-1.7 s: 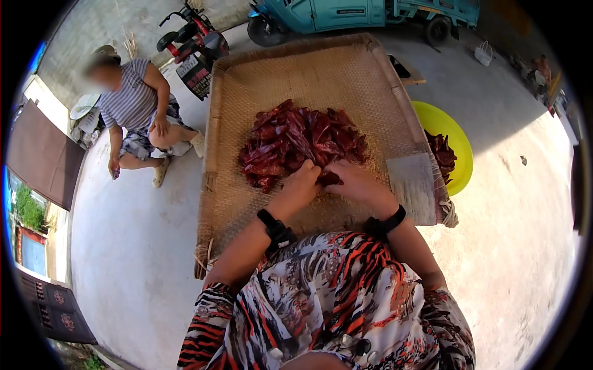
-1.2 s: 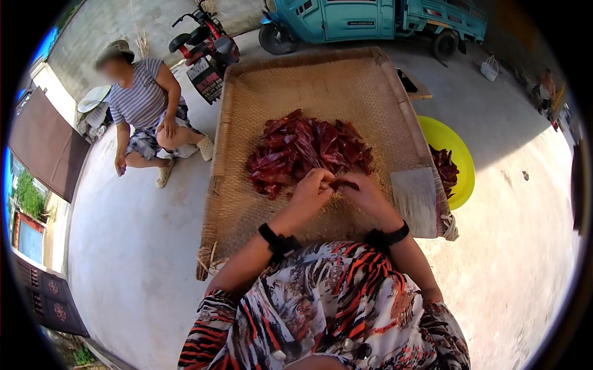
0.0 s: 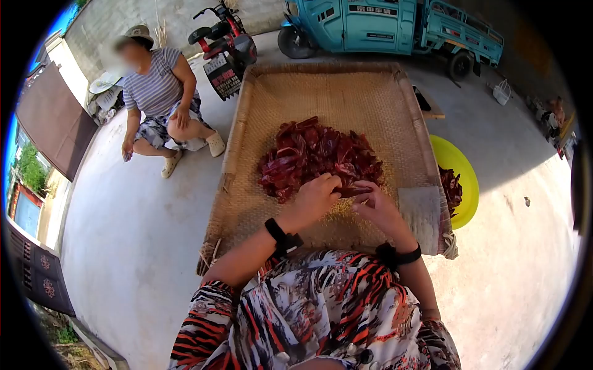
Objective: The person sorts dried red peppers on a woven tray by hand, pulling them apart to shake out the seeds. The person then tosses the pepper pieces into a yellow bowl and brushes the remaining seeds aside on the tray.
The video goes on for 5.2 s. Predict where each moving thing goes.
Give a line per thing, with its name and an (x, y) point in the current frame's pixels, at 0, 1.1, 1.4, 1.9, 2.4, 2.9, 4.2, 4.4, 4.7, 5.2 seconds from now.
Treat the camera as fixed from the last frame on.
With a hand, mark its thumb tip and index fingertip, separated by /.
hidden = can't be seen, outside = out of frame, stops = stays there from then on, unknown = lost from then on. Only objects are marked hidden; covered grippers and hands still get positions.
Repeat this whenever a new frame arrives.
dried red pepper: hidden (313, 174) (346, 204) hidden hidden hidden hidden hidden hidden hidden
dried red pepper: hidden hidden hidden (281, 183) (338, 207) (403, 172) hidden hidden hidden hidden
dried red pepper: hidden hidden hidden hidden hidden (298, 186) (450, 172) hidden hidden hidden
dried red pepper: hidden hidden hidden hidden hidden hidden (310, 170) (321, 174) (347, 200) hidden
left hand: (339, 196)/(337, 186) (309, 180)/(308, 167) (342, 208)/(345, 193) (281, 188)/(281, 176) (337, 211)/(339, 203) (301, 197)/(297, 180) (306, 177)/(310, 166) (323, 177)/(323, 169) (346, 203)/(347, 193) (290, 176)/(289, 159)
right hand: (357, 202)/(354, 192) (373, 194)/(370, 185) (360, 209)/(357, 203) (433, 185)/(428, 180) (355, 203)/(352, 194) (419, 179)/(410, 176) (417, 187)/(411, 181) (387, 192)/(383, 185) (353, 215)/(350, 211) (434, 182)/(427, 175)

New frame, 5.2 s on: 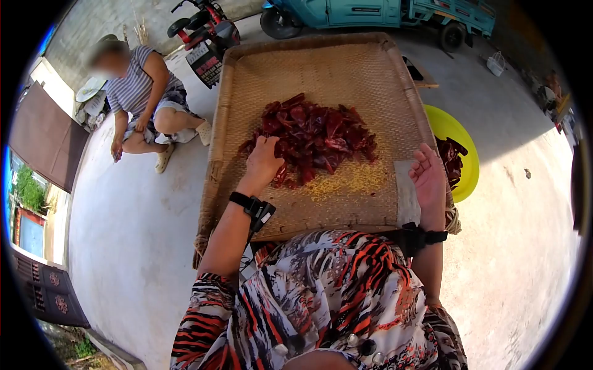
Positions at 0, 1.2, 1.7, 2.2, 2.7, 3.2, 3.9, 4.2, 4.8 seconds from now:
dried red pepper: (278, 150) (450, 142) hidden hidden hidden hidden hidden hidden hidden
dried red pepper: hidden (281, 166) (340, 184) (377, 149) hidden hidden hidden hidden hidden
small dried red pepper piece: hidden hidden hidden (371, 189) (370, 190) (415, 144) hidden hidden hidden
small dried red pepper piece: hidden hidden hidden (343, 177) (343, 177) (343, 177) (339, 182) (334, 177) (446, 117)
left hand: (278, 156)/(276, 139) (280, 177)/(272, 164) (323, 185)/(325, 178) (325, 168)/(324, 156) (322, 168)/(324, 159) (318, 160)/(315, 158) (307, 158)/(307, 156) stops
right hand: (432, 153)/(423, 145) (436, 148)/(424, 144) (350, 192)/(344, 176) (389, 161)/(387, 158) (375, 191)/(371, 181) (420, 152)/(424, 142) (349, 185)/(344, 173) (344, 182)/(334, 170) (447, 123)/(452, 110)

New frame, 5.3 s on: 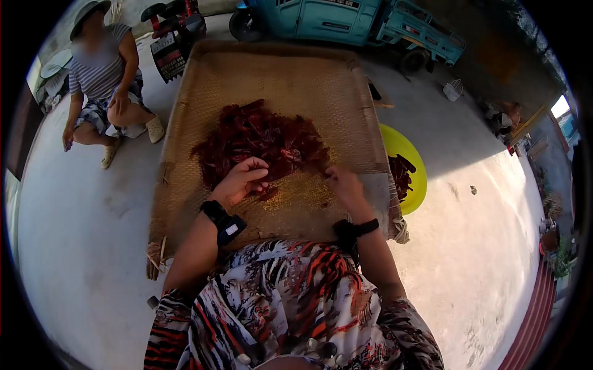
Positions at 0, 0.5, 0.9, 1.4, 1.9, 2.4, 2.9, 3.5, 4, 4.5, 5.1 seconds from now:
broad dried red pepper: (278, 169) (283, 169) (286, 177) (373, 142) hidden hidden hidden hidden hidden hidden hidden
thin dried red pepper strip: (326, 174) (373, 144) hidden hidden hidden hidden hidden hidden hidden hidden hidden
dried pepper stem end: hidden hidden hidden (272, 167) (276, 182) (276, 188) hidden hidden hidden hidden hidden
dried red pepper: hidden hidden hidden hidden hidden hidden (321, 162) (322, 163) (336, 163) (281, 157) (318, 165)
left hand: (265, 170)/(265, 165) (266, 175)/(267, 168) (268, 178)/(271, 173) (260, 164)/(271, 163) (270, 180)/(271, 178) (274, 183)/(274, 183) (249, 155)/(256, 154) (262, 167)/(269, 161) (266, 170)/(273, 168) (269, 161)/(269, 158) (120, 258)/(119, 253)
right hand: (328, 182)/(331, 171) (375, 155)/(378, 147) (298, 179)/(297, 170) (381, 157)/(377, 153) (282, 184)/(281, 178) (282, 190)/(281, 185) (366, 151)/(363, 148) (322, 170)/(323, 160) (352, 166)/(344, 162) (292, 149)/(286, 145) (329, 180)/(323, 180)

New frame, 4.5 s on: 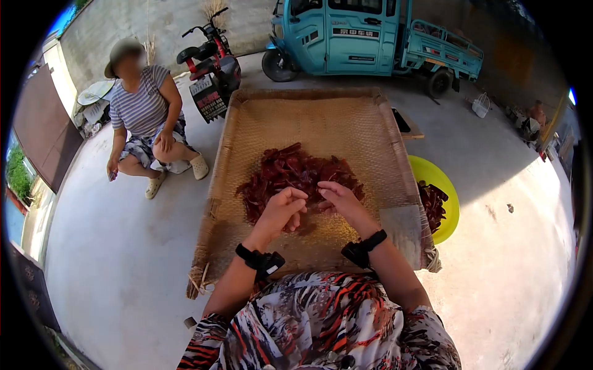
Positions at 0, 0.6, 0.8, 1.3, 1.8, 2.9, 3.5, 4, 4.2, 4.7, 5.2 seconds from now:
wooden folding stool with straps: hidden (218, 324) (218, 324) (216, 325) (186, 312) (197, 238) (197, 238) (197, 237) (197, 233) (190, 233) (196, 222)
dried red pepper: (315, 196) (351, 202) (352, 201) (350, 202) (347, 202) (353, 204) stops
left hand: (303, 200)/(304, 198) (162, 277)/(162, 273) (187, 318)/(179, 317) (199, 321)/(203, 326) (191, 293)/(186, 292) (250, 284)/(249, 281) (263, 309)/(260, 307) (216, 254)/(222, 257) (214, 244)/(221, 247) (184, 235)/(191, 237) (210, 216)/(218, 217)
right hand: (324, 189)/(320, 184) (360, 215)/(355, 215) (361, 215)/(357, 214) (355, 216)/(351, 216) (355, 216)/(350, 216) (360, 219)/(356, 218) stops

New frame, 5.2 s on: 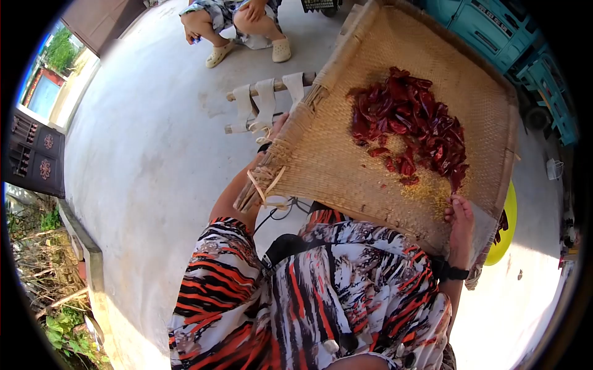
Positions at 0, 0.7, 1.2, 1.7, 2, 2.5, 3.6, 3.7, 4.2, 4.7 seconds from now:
dried red pepper: (456, 179) (456, 181) (457, 179) (462, 183) (509, 196) hidden hidden hidden hidden hidden
dried red pepper: hidden hidden hidden hidden hidden hidden (448, 197) (444, 201) (517, 217) hidden
left hand: (289, 105)/(297, 110) (304, 118)/(307, 122) (302, 129)/(306, 133) (289, 142)/(292, 145) (249, 181)/(253, 181) (447, 273)/(465, 211) (437, 191)/(439, 182) (436, 199)/(441, 189) (433, 128)/(432, 112) (437, 187)/(438, 173)
right hand: (457, 200)/(453, 197) (456, 202)/(452, 199) (457, 201)/(452, 197) (467, 205)/(462, 200) (506, 214)/(505, 206) (448, 177)/(457, 163) (470, 203)/(468, 194) (451, 205)/(449, 195) (515, 219)/(513, 208) (450, 199)/(458, 186)

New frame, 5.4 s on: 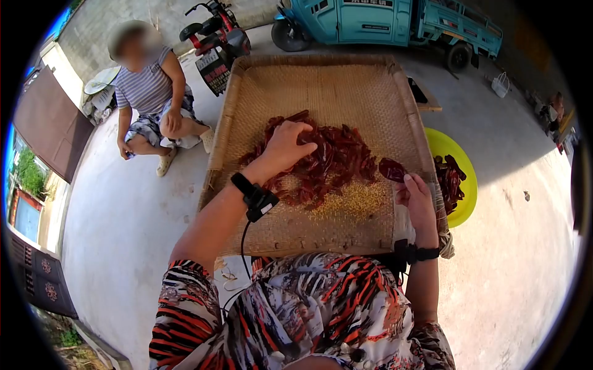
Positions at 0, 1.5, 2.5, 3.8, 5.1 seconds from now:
pile of dried red peppers: (312, 157) (319, 182) stops
left hand: (314, 147)/(307, 130) (320, 181)/(313, 168) (307, 161)/(309, 156) (312, 176)/(321, 161) (331, 199)/(337, 180)
right hand: (409, 176)/(402, 177) (342, 143)/(336, 131) (430, 144)/(440, 132) (350, 187)/(348, 184) (373, 191)/(375, 181)

